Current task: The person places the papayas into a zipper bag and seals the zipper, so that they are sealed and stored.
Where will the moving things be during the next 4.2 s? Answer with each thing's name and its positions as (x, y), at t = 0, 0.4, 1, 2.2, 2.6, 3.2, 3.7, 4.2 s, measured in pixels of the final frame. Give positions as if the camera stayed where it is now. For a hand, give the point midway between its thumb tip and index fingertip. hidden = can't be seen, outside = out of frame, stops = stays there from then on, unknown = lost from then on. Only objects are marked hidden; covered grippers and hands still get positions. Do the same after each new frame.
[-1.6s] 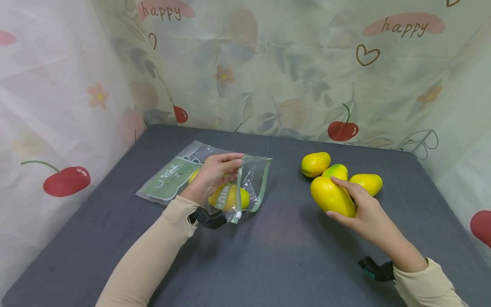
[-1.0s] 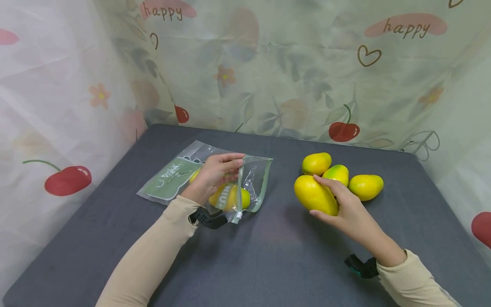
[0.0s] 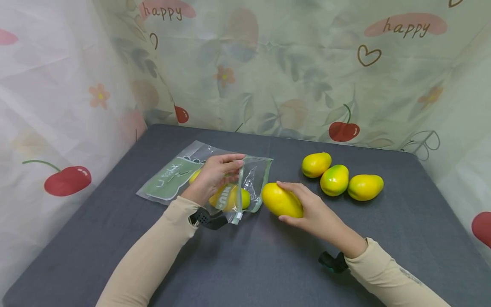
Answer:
yellow papaya: (282, 201) (274, 207) (266, 207) (249, 203) (246, 203) (241, 202) (235, 200) (230, 199)
right hand: (277, 198) (269, 204) (264, 203) (253, 202) (252, 203) (252, 201) (251, 200) (249, 204)

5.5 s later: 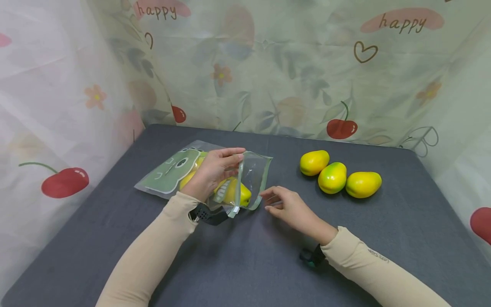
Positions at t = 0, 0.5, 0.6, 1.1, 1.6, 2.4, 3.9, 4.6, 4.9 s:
yellow papaya: (364, 184) (364, 184) (364, 184) (364, 184) (364, 184) (362, 184) (363, 182) (374, 174) (378, 167)
right hand: (262, 201) (286, 187) (292, 184) (327, 168) (355, 165) (367, 173) (361, 175) (374, 167) (378, 161)

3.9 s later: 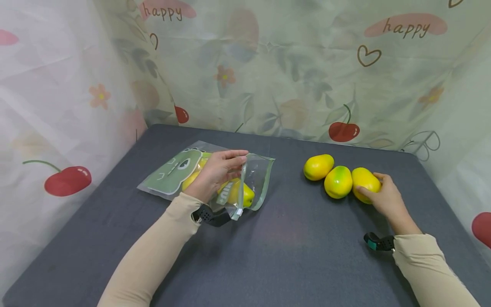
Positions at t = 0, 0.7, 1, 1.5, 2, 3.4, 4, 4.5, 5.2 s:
yellow papaya: (366, 185) (377, 177) (382, 170) (372, 165) (348, 172) (280, 205) (273, 208) (268, 205) (256, 200)
right hand: (363, 177) (377, 170) (381, 164) (371, 160) (346, 166) (277, 202) (271, 204) (268, 201) (264, 195)

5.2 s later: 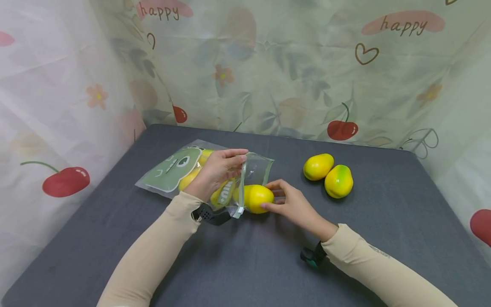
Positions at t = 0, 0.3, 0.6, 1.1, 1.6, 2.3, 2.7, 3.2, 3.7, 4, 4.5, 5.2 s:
yellow papaya: (254, 199) (249, 197) (248, 197) (243, 197) (236, 197) (231, 198) (230, 198) (233, 194) stops
right hand: (262, 194) (260, 194) (259, 194) (257, 193) (253, 196) (248, 198) (247, 200) (252, 199) (273, 188) (292, 179) (323, 164) (349, 165)

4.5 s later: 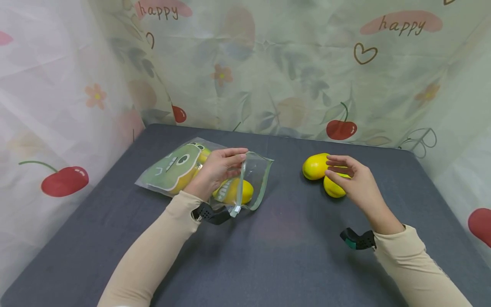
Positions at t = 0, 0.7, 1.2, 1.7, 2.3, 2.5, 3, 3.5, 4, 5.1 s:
yellow papaya with green patch: (336, 182) (336, 182) (337, 181) (335, 180) (333, 179) (334, 180) (341, 178) (345, 174) (341, 171) (306, 181)
right hand: (322, 163) (348, 164) (342, 172) (335, 172) (332, 171) (333, 172) (340, 170) (345, 166) (341, 164) (307, 177)

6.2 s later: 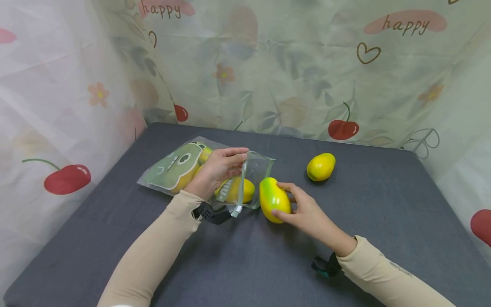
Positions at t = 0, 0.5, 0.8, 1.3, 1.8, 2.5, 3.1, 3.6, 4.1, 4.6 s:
yellow papaya with green patch: (275, 200) (269, 199) (265, 199) (260, 194) (258, 193) (248, 189) (241, 190) stops
right hand: (272, 196) (267, 195) (263, 194) (260, 190) (258, 189) (255, 189) (250, 192) (249, 194) (251, 194) (263, 191)

